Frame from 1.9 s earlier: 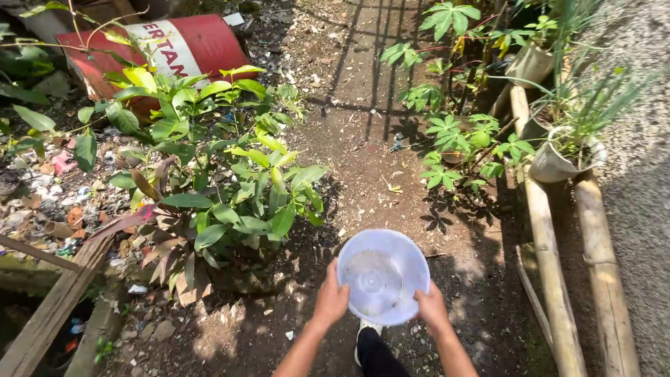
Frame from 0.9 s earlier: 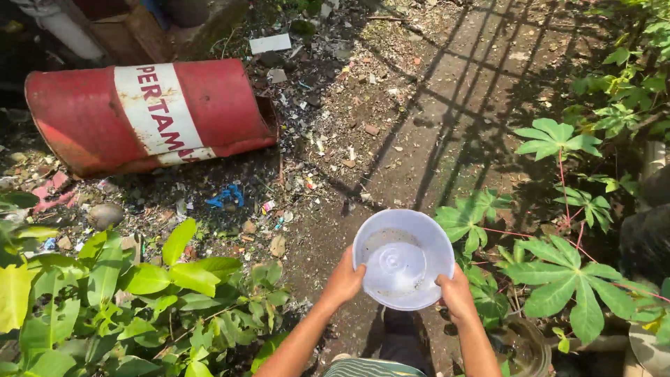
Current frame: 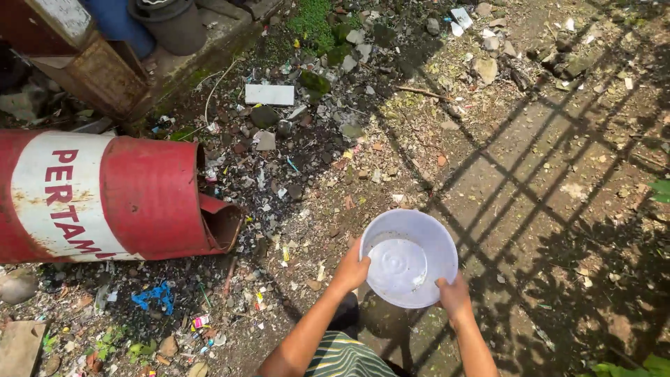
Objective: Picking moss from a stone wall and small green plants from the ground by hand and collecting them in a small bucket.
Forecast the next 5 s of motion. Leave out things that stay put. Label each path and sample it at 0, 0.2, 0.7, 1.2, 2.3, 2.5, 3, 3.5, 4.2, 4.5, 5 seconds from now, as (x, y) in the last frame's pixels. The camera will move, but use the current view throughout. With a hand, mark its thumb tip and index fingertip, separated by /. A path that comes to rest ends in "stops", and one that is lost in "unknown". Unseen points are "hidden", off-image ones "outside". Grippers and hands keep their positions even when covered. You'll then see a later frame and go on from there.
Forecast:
translucent plastic bucket: (408, 258) (412, 175) (439, 27) outside outside outside (287, 35) (279, 59) (281, 54) stops
left hand: (367, 258)/(371, 235) (377, 173)/(377, 158) (420, 11)/(406, 16) outside outside/(301, 5) (302, 8)/(294, 16) (288, 48)/(281, 55) (273, 66)/(267, 70) (277, 60)/(272, 64) stops
right hand: (439, 283)/(435, 267) (442, 190)/(442, 181) (457, 30)/(460, 39) outside outside outside (297, 16)/(295, 22) (286, 40)/(283, 42) (288, 53)/(287, 54) (287, 44)/(285, 45) (286, 49)/(285, 51)

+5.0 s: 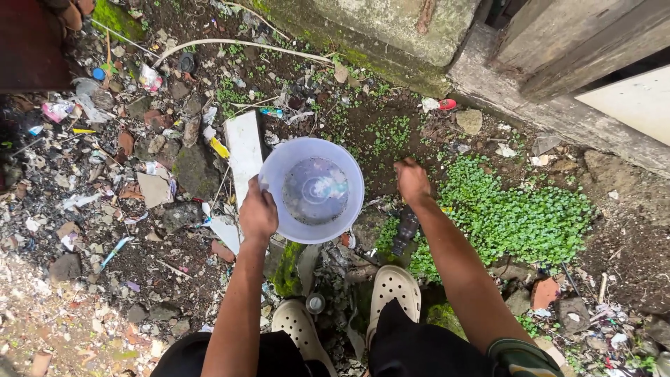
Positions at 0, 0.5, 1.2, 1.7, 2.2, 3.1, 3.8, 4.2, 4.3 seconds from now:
small green plant sprig: hidden (368, 176) (324, 213) stops
handful of green seedlings: hidden hidden hidden hidden hidden hidden (373, 128) (383, 117) (378, 124)
left hand: (266, 194)/(263, 181) (268, 190)/(266, 179) (267, 206)/(256, 184) (267, 201)/(256, 178) (266, 199)/(253, 170) (346, 217)/(359, 197) (338, 221)/(358, 197) stops
right hand: (397, 173)/(394, 169) (366, 176)/(360, 168) (405, 146)/(405, 136) (397, 143)/(396, 140) (389, 139)/(388, 130) (381, 149)/(379, 147) (373, 134)/(370, 133) (382, 123)/(381, 117) (380, 131)/(379, 124)

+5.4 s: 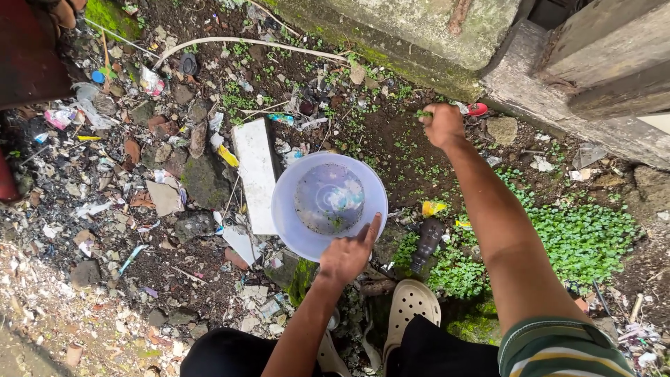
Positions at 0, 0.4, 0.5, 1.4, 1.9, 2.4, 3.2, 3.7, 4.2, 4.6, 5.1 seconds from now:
translucent plastic bucket: (329, 206) (329, 206) (328, 207) (287, 169) (270, 171) (252, 159) (252, 160) (259, 160) stops
handful of green seedlings: (423, 114) (398, 144) (397, 145) (374, 154) (367, 157) (346, 151) (332, 143) (327, 115) (357, 102) (357, 107) (363, 111)
left hand: (354, 252)/(377, 223) (352, 253)/(376, 223) (352, 253)/(376, 224) (313, 228)/(325, 207) (296, 228)/(306, 209) (275, 219)/(281, 208) (273, 221)/(276, 211) (279, 223)/(273, 218) (278, 223)/(280, 212) stops
right hand: (420, 123)/(419, 119) (400, 151)/(399, 142) (403, 149)/(401, 143) (377, 162)/(374, 152) (376, 165)/(371, 159) (350, 166)/(347, 149) (336, 148)/(333, 145) (328, 118)/(321, 105) (351, 103)/(349, 101) (357, 110)/(357, 109) (363, 116)/(360, 113)

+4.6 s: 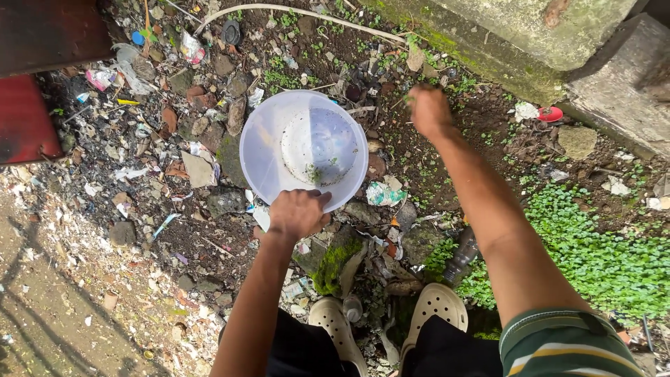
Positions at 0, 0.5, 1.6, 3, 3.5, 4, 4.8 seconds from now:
dark plastic bottle: (462, 259) (462, 259) (462, 259) (462, 259) (462, 259) (462, 259) (441, 159)
handful of green seedlings: (409, 99) (416, 105) (325, 164) (323, 175) stops
left hand: (315, 218)/(319, 205) (318, 220)/(322, 206) (327, 217)/(324, 211) (319, 220)/(309, 214) (319, 221)/(309, 215) (330, 214)/(314, 219) (321, 217)/(317, 212)
right hand: (411, 105)/(411, 103) (417, 112)/(414, 108) (345, 165)/(330, 141) (428, 207)/(431, 206) (426, 205)/(427, 200) (406, 195)/(402, 159) (445, 173)/(463, 159)

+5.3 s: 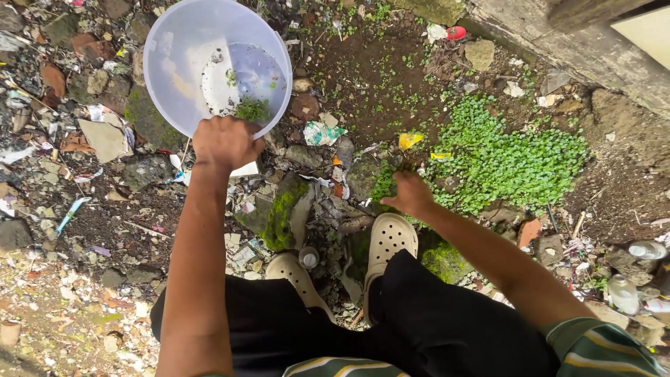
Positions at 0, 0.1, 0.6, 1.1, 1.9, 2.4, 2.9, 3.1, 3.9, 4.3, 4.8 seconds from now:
translucent plastic bucket: (218, 70) (222, 73) (224, 71) (222, 70) (215, 77) (319, 101) (344, 145) (343, 148) (336, 146) stops
small tuft of green plants: hidden hidden (399, 172) (388, 176) (495, 197) (471, 186) hidden hidden hidden hidden hidden
left hand: (256, 145)/(253, 143) (261, 147)/(257, 143) (258, 144)/(256, 141) (257, 144)/(255, 143) (255, 142)/(246, 135) (301, 178)/(319, 172) (343, 210)/(341, 207) (349, 212)/(340, 206) (342, 213)/(331, 205) stops
right hand: (382, 202)/(397, 179) (379, 199)/(397, 183) (395, 174)/(400, 175) (388, 179)/(389, 167) (493, 202)/(487, 192) (462, 182)/(449, 187) (407, 181)/(404, 180) (375, 216)/(384, 204) (379, 203)/(381, 195) (391, 193)/(393, 190) (376, 204)/(380, 198)

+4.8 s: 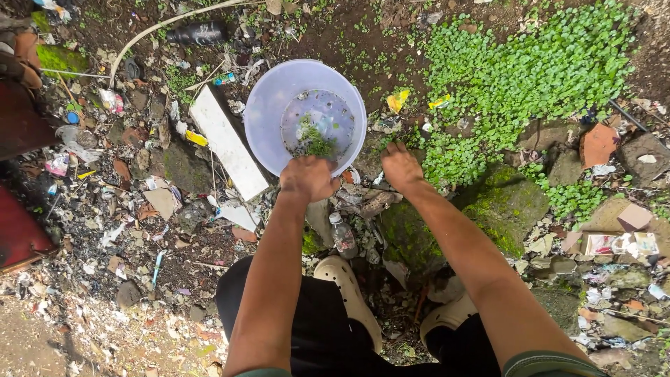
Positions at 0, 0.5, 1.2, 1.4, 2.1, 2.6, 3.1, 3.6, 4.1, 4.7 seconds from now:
clump of moss and green plants: (385, 150) (382, 150) (397, 132) (416, 127) (407, 141) (415, 130) (408, 135) (401, 139) (400, 99) (313, 128)
right hand: (385, 168)/(387, 161) (380, 152)/(379, 141) (395, 143)/(397, 136) (409, 133)/(408, 131) (409, 147)/(416, 146) (409, 137)/(409, 134) (405, 140)/(405, 141) (400, 142)/(406, 146) (396, 104)/(392, 104) (424, 113)/(417, 110)

